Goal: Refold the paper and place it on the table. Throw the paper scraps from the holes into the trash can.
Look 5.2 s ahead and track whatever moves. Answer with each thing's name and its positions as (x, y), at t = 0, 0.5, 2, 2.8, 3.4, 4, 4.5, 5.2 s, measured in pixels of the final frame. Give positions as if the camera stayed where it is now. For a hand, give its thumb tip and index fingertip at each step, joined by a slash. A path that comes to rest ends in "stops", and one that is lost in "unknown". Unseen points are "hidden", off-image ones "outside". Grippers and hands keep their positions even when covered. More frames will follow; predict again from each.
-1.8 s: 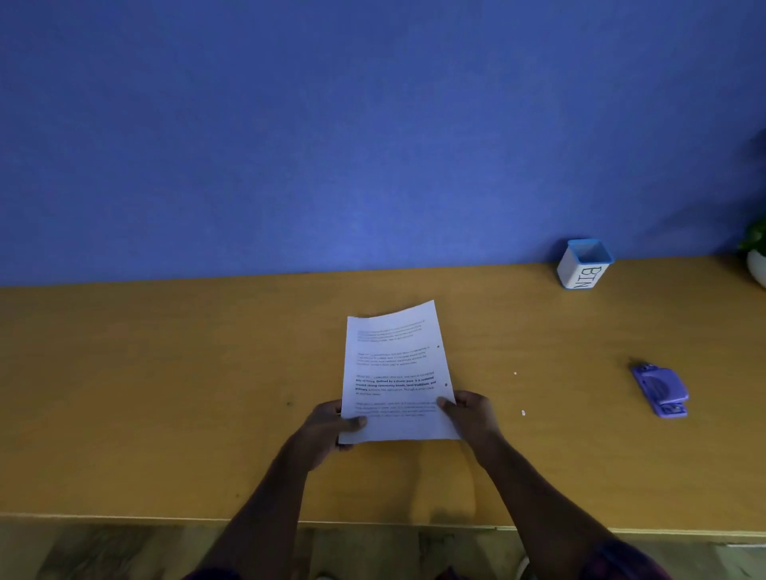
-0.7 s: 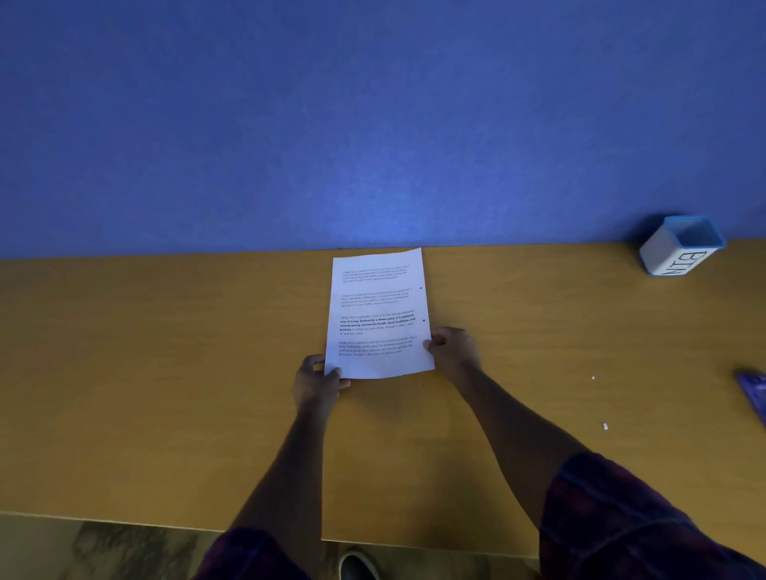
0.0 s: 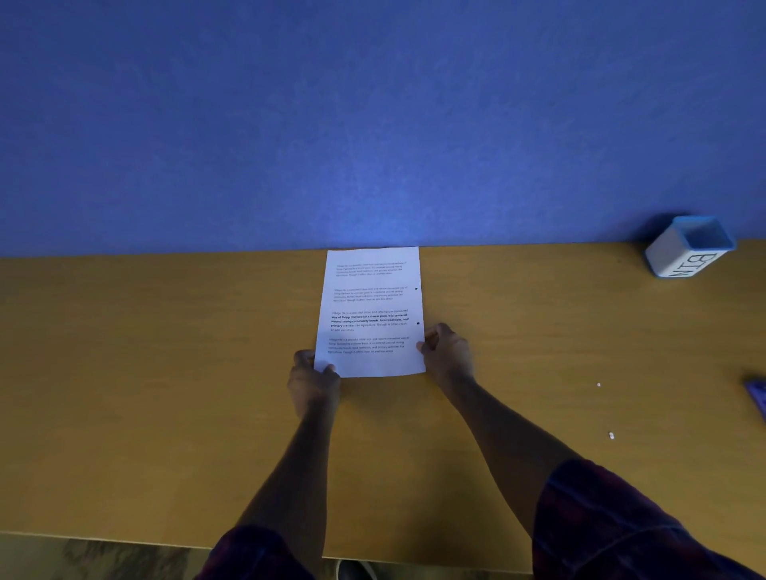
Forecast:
left hand: (327, 371)/(316, 357) (345, 373)/(318, 352) (356, 383)/(329, 367) (436, 434)/(429, 424) (607, 441)/(598, 385) (595, 398)/(595, 398) (589, 399)/(595, 398) (602, 402)/(599, 401)
right hand: (421, 344)/(430, 339) (409, 358)/(421, 328) (406, 370)/(410, 332) (500, 436)/(500, 426) (619, 444)/(631, 435) (631, 435)/(629, 431) (624, 433)/(627, 420) (636, 426)/(622, 426)

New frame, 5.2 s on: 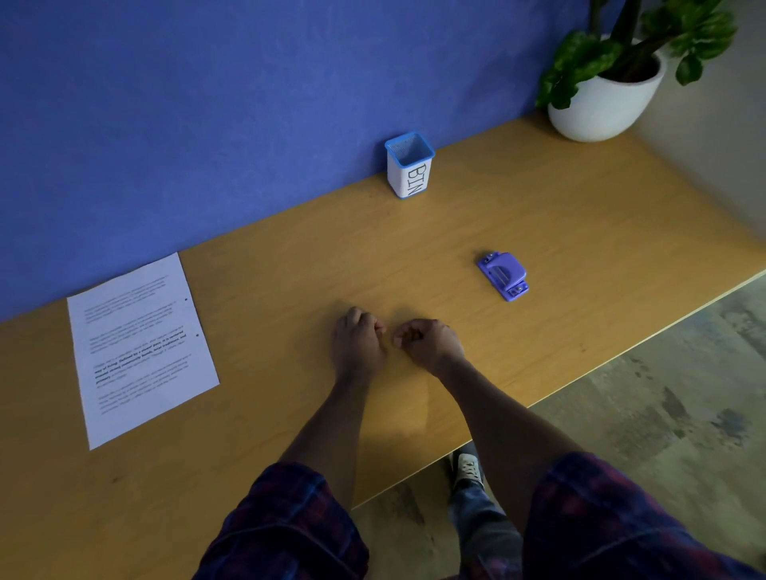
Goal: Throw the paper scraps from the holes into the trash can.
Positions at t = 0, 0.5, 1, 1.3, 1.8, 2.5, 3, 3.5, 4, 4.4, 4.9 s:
left hand: (378, 330)/(378, 330) (359, 330)/(359, 330) (379, 332)/(377, 333) (378, 327)/(374, 324) (365, 336)/(369, 332) (378, 334)/(375, 328) (363, 354)/(367, 335) (396, 336)/(398, 336) (391, 332)/(393, 326) (398, 343)/(397, 330) (380, 338)/(381, 339)
right hand: (405, 339)/(396, 344) (399, 330)/(400, 333) (403, 340)/(401, 336) (401, 339)/(398, 337) (405, 337)/(404, 341) (407, 340)/(405, 340) (408, 336)/(406, 337) (413, 336)/(410, 334) (417, 337)/(411, 335) (415, 336)/(410, 335) (407, 338)/(404, 333)

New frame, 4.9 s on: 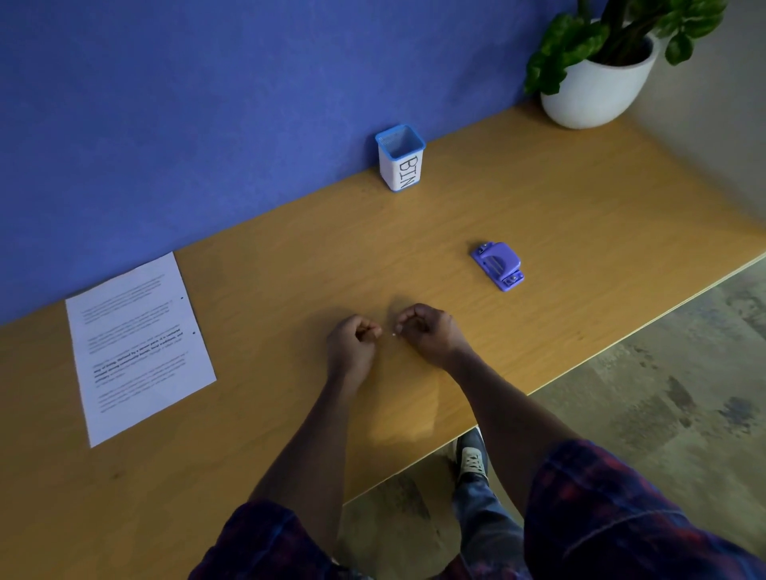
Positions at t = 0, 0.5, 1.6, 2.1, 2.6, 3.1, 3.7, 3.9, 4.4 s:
left hand: (375, 331)/(376, 332) (377, 329)/(375, 331) (386, 333)/(383, 331) (384, 332)/(387, 329) (385, 338)/(385, 334) (385, 334)/(383, 327) (385, 265)/(389, 271) (390, 215)/(395, 221) (384, 145)/(388, 151)
right hand: (403, 330)/(399, 325) (397, 334)/(393, 332) (401, 328)/(399, 327) (400, 325)/(400, 326) (399, 335)/(403, 323) (412, 312)/(414, 313) (419, 271)/(411, 280) (421, 228)/(414, 232) (423, 152)/(418, 143)

